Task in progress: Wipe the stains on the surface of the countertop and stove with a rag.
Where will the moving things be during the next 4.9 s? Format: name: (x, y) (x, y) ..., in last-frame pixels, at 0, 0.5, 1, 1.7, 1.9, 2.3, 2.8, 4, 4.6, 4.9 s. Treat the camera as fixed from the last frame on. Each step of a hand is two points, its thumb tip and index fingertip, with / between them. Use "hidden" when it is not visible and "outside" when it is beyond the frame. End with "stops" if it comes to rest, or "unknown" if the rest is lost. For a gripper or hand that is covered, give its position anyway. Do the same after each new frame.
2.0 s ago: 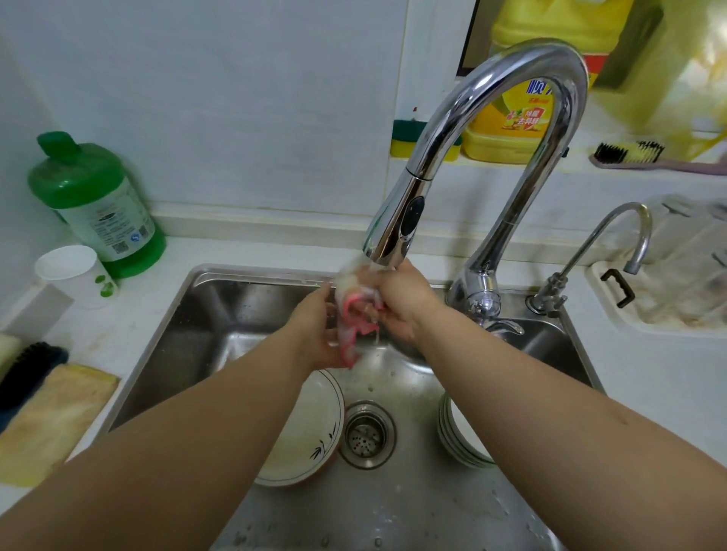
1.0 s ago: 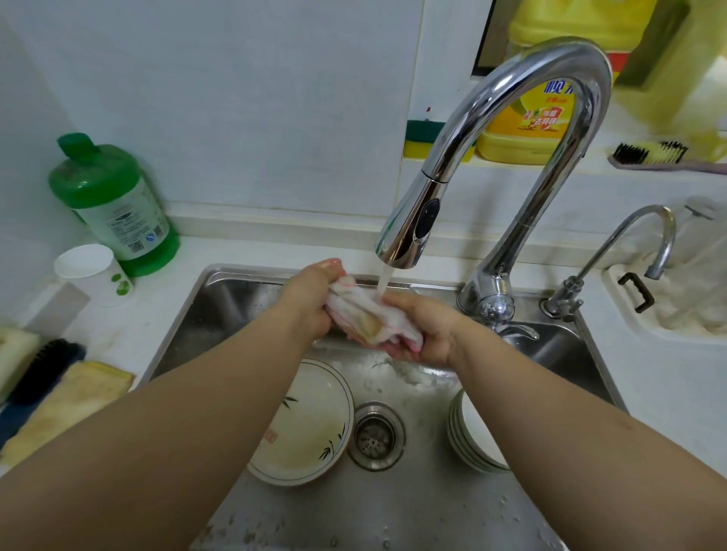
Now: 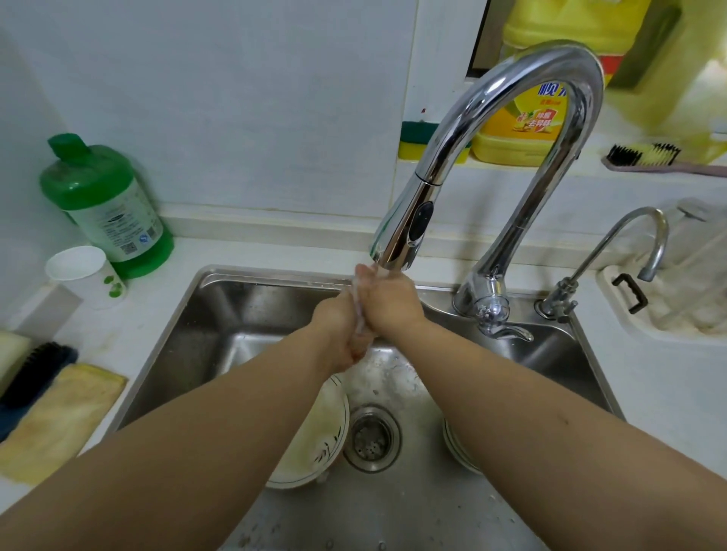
white rag with pink trim: (359, 312) (377, 328) (372, 336) (355, 334) (365, 328) (359, 309) (365, 302) (394, 334) (385, 330) (397, 330)
chrome faucet lever: (511, 333) (511, 333) (511, 333) (511, 333) (511, 333) (511, 333) (511, 333) (517, 308) stops
left hand: (353, 291)/(373, 308) (389, 296)/(382, 294) (381, 298)/(374, 285) (372, 285)/(377, 292) (381, 271)/(384, 280) (348, 278)/(374, 309) (360, 299)/(367, 313) (383, 334)/(392, 310) (378, 362)/(401, 332) (403, 354)/(394, 350)
right hand: (366, 272)/(364, 294) (379, 287)/(367, 294) (389, 291)/(384, 305) (363, 316)/(368, 292) (356, 291)/(361, 277) (357, 267)/(356, 271) (360, 272)/(361, 299) (485, 313)/(487, 307) (389, 338)/(394, 324) (402, 352)/(396, 360)

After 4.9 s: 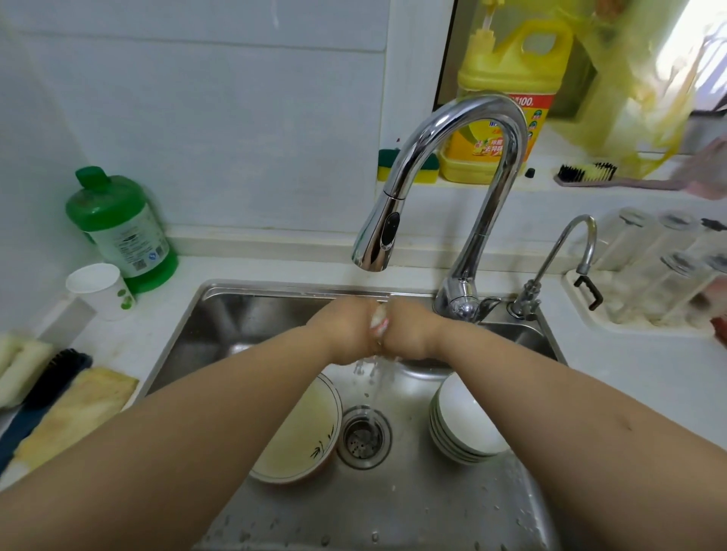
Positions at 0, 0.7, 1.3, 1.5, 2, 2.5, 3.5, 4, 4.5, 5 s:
white rag with pink trim: (378, 324) (366, 316) (395, 331) (404, 332) (423, 337) (453, 320) hidden hidden hidden hidden
left hand: (384, 345)/(376, 341) (359, 335)/(363, 337) (382, 340)/(386, 334) (389, 339)/(397, 333) (411, 350)/(408, 317) (441, 299)/(436, 321) unknown
right hand: (383, 343)/(377, 350) (363, 335)/(352, 280) (401, 350)/(397, 351) (407, 352)/(401, 356) (432, 365)/(421, 347) (493, 353)/(482, 333) unknown

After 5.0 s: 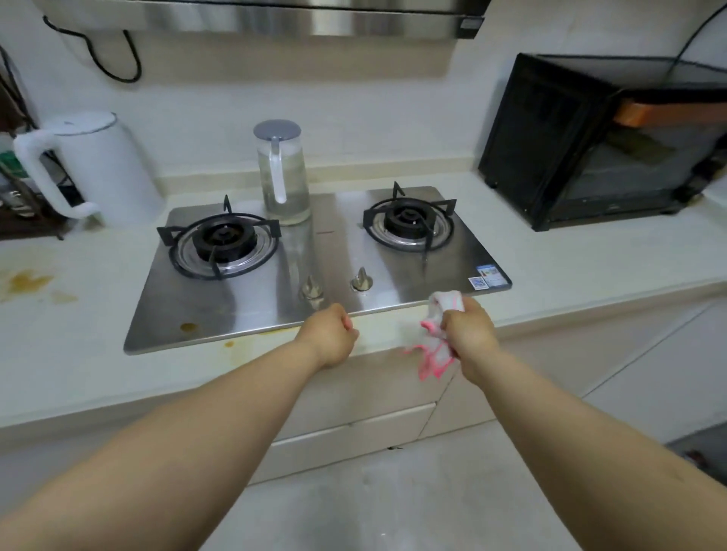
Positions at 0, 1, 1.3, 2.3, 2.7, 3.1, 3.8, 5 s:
white rag with pink trim: (438, 332) (430, 304) (305, 328) (249, 340) (316, 329) (312, 329) (282, 331) (286, 326)
left hand: (356, 326)/(349, 327) (318, 345)/(327, 339) (301, 355)/(309, 356) (208, 379)/(187, 352) (207, 379)/(186, 352) (209, 380)/(186, 351) (206, 381)/(186, 351) (146, 401)/(151, 361)
right hand: (433, 316)/(432, 314) (434, 317)/(433, 303) (309, 339)/(302, 324) (252, 357)/(251, 334) (322, 342)/(319, 322) (320, 339)/(314, 322) (282, 345)/(283, 330) (285, 345)/(288, 329)

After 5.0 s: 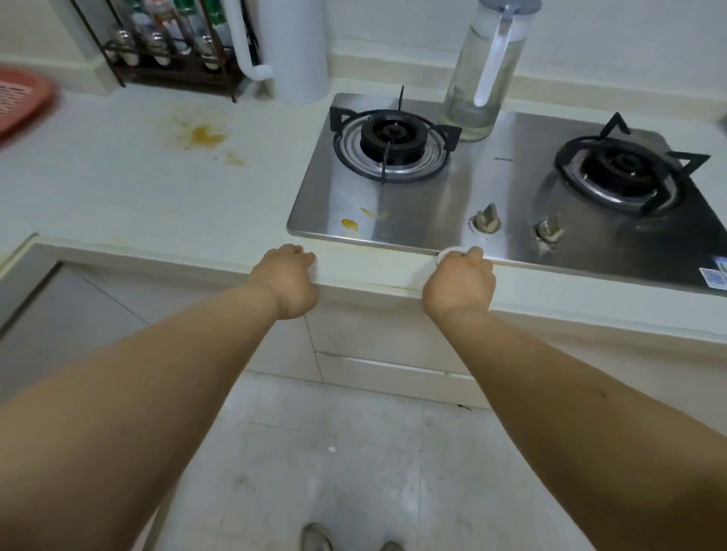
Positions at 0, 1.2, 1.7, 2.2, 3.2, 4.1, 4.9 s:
white rag with pink trim: (451, 256) (394, 273) (411, 281) (457, 288) (376, 225) (278, 250) (281, 243)
left hand: (303, 285)/(309, 248) (261, 272)/(274, 262) (270, 283)/(279, 245) (305, 282)/(316, 257) (260, 229)/(277, 213) (229, 243)/(251, 216) (117, 250)/(136, 232)
right hand: (446, 276)/(449, 260) (397, 284)/(400, 268) (411, 295)/(415, 279) (461, 297)/(467, 284) (375, 243)/(381, 217) (285, 265)/(271, 244) (270, 266)/(282, 236)

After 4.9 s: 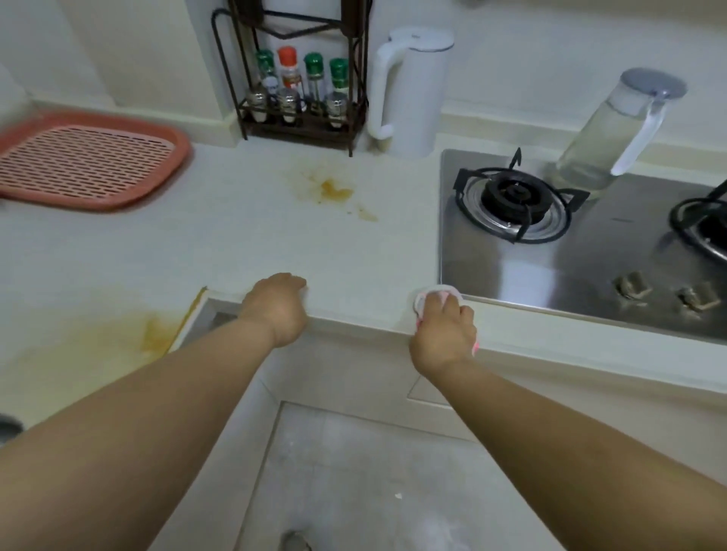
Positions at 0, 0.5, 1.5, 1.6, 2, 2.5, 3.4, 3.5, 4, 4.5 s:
white rag with pink trim: (436, 301) (411, 267) (373, 189) (334, 177) (370, 177) (356, 172) (267, 180) (285, 178) (290, 202) (305, 245)
left hand: (293, 307)/(299, 287) (257, 277)/(274, 249) (248, 222)/(254, 208) (241, 222)/(245, 205) (238, 211)/(242, 199) (236, 208)/(244, 195) (230, 201)/(238, 180) (229, 205)/(238, 179) (235, 220)/(240, 197) (245, 269)/(252, 242)
right hand: (428, 324)/(433, 293) (402, 282)/(415, 266) (370, 200)/(376, 188) (332, 192)/(333, 179) (369, 188)/(372, 179) (355, 180)/(358, 171) (275, 184)/(258, 175) (294, 183)/(278, 176) (298, 206)/(280, 201) (321, 252)/(291, 242)

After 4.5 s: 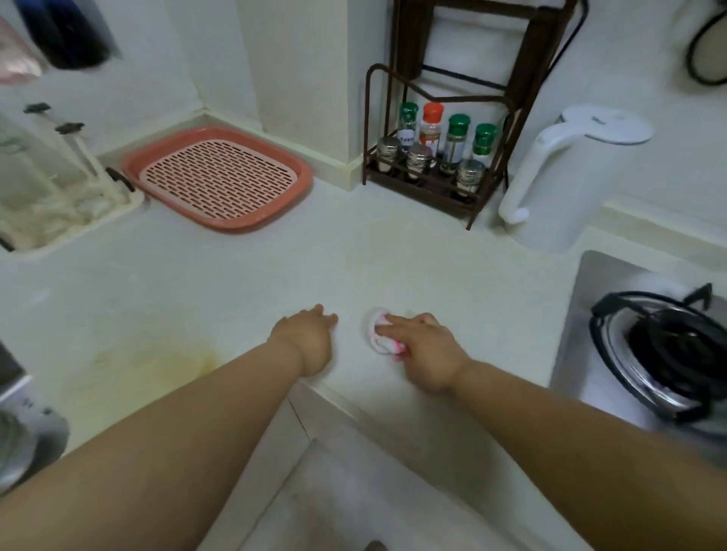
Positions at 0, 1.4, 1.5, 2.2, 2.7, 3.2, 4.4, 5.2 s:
white rag with pink trim: (386, 333) (366, 416) (403, 435) (314, 376) (210, 396) (202, 405) (130, 355) (187, 302)
left hand: (315, 343)/(333, 309) (282, 415)/(295, 370) (289, 417)/(304, 376) (215, 464)/(233, 412) (174, 469)/(203, 419) outside/(66, 503) (26, 514)/(54, 495) (41, 451)/(64, 427)
right hand: (402, 347)/(373, 323) (387, 433)/(371, 411) (416, 451)/(407, 422) (322, 385)/(324, 369) (230, 401)/(201, 383) (205, 409)/(206, 403) (142, 361)/(129, 347) (181, 298)/(193, 287)

